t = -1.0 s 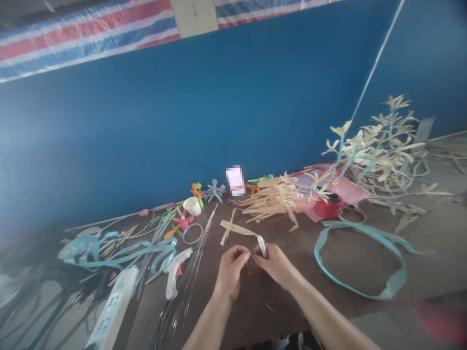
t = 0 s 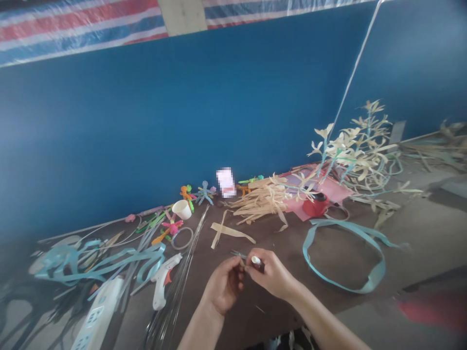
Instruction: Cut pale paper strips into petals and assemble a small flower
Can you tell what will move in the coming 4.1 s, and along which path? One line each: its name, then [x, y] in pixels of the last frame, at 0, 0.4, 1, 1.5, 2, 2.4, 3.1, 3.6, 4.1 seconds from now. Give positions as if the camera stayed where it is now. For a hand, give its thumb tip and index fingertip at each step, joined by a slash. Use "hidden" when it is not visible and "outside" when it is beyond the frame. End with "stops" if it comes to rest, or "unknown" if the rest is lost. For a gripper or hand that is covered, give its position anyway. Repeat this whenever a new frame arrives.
white pen with green tip: [256, 261] [255, 263] [261, 239] [269, 233] stops
small pale petal piece: hidden hidden [235, 252] [229, 251] [227, 253] [227, 252] [229, 240] [231, 242] [229, 245]
wide tan paper strip: hidden hidden hidden hidden [240, 187] [237, 189] [238, 243] [243, 251] [239, 242]
left hand: [240, 258]/[240, 264] [239, 258]/[240, 263] [238, 257]/[239, 262] [233, 257]/[229, 250] [230, 259]/[227, 253] [230, 258]/[228, 252] [231, 244]/[233, 244] [236, 247]/[238, 246] [233, 249]/[235, 247]
right hand: [251, 266]/[251, 271] [250, 269]/[251, 274] [265, 245]/[264, 240] [256, 207]/[253, 208] [247, 190]/[245, 190] [241, 186]/[243, 189] [239, 229]/[242, 228] [249, 232]/[251, 233] [245, 252]/[247, 254]

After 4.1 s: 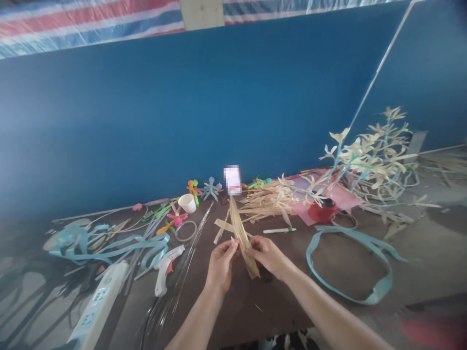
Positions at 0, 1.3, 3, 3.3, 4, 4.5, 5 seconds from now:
small pale petal piece: [233, 240] hidden [231, 246] [233, 241] [215, 233] [200, 232] [225, 242]
long thin paper sliver: hidden [192, 267] [164, 319] [164, 319] [213, 320] [238, 249] [261, 215]
left hand: [237, 245]/[238, 243] [236, 251]/[242, 252] [233, 251]/[233, 248] [236, 248]/[235, 244] [218, 239]/[216, 234] [205, 241]/[202, 235] [226, 247]/[225, 245]
right hand: [248, 249]/[250, 251] [225, 266]/[221, 270] unknown

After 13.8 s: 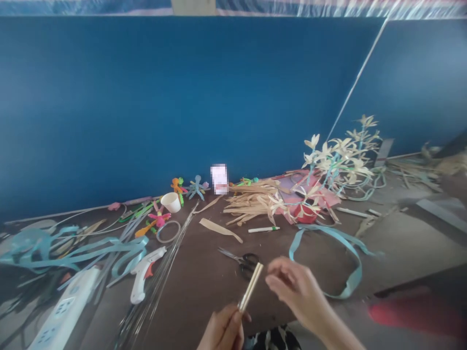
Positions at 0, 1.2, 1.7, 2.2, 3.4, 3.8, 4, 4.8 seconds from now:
tapered pale paper strip: [220, 229] [220, 229] [220, 229] [221, 231] [229, 237] [225, 251] [217, 280] [224, 263]
chopstick in red wrapper: [249, 289] hidden hidden hidden [348, 236] stops
bare wooden chopstick: [253, 286] hidden hidden [191, 214] [206, 259] [205, 264] [205, 264] [226, 218]
left hand: [242, 314]/[248, 324] [272, 335]/[264, 327] [220, 258]/[225, 247] [204, 223]/[210, 219] [222, 265]/[225, 269] [223, 268]/[225, 280] [224, 272]/[226, 282] [221, 289]/[224, 295]
right hand: [276, 270]/[278, 277] [286, 332]/[277, 325] unknown

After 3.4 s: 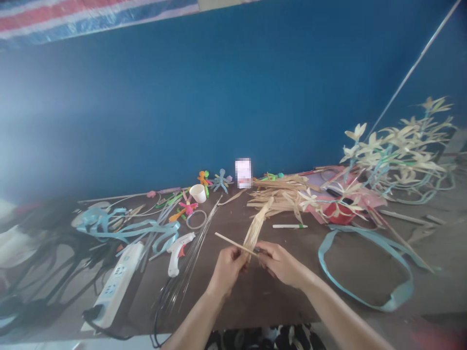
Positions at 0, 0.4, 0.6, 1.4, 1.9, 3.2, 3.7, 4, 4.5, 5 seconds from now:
tapered pale paper strip: [255, 227] [252, 240] [244, 266] [250, 251] [223, 244] [237, 228] [242, 240] [239, 252] [207, 232] [217, 233]
bare wooden chopstick: [236, 244] [235, 248] [234, 249] [253, 208] [289, 221] stops
left hand: [249, 252]/[252, 256] [250, 255]/[251, 267] [252, 259]/[253, 268] [248, 274]/[251, 280] [241, 258]/[241, 259] [249, 246]/[250, 248] [249, 254]/[250, 259] [246, 264]/[246, 271] [219, 246]/[219, 247] [227, 248]/[228, 250]
right hand: [259, 254]/[248, 251] [256, 255]/[245, 255] [262, 257]/[248, 249] [273, 221]/[265, 209] [305, 235]/[295, 224] [254, 252]/[258, 260] [252, 255]/[256, 264] [252, 266]/[255, 275] [285, 244]/[283, 246] [279, 226]/[275, 226]

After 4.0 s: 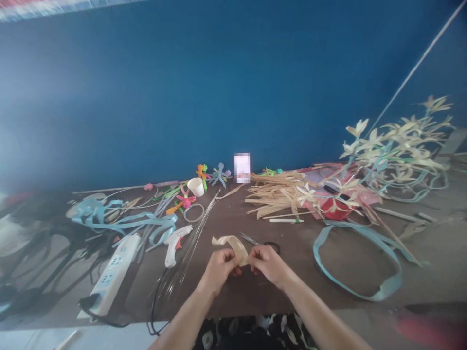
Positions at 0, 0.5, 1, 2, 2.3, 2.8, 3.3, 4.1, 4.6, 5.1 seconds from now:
tapered pale paper strip: [235, 245] [204, 225] [214, 226] [211, 228] [212, 229] [213, 231] stops
left hand: [242, 257]/[242, 263] [215, 238]/[215, 240] [224, 241]/[224, 243] [218, 243]/[220, 247] [218, 243]/[220, 247] [219, 246]/[220, 250] stops
right hand: [248, 259]/[251, 267] [281, 237]/[279, 239] [275, 221]/[272, 220] [258, 250]/[253, 252] [265, 253]/[257, 255] outside [250, 332]/[245, 320] [248, 344]/[247, 338] outside [265, 301]/[260, 304]

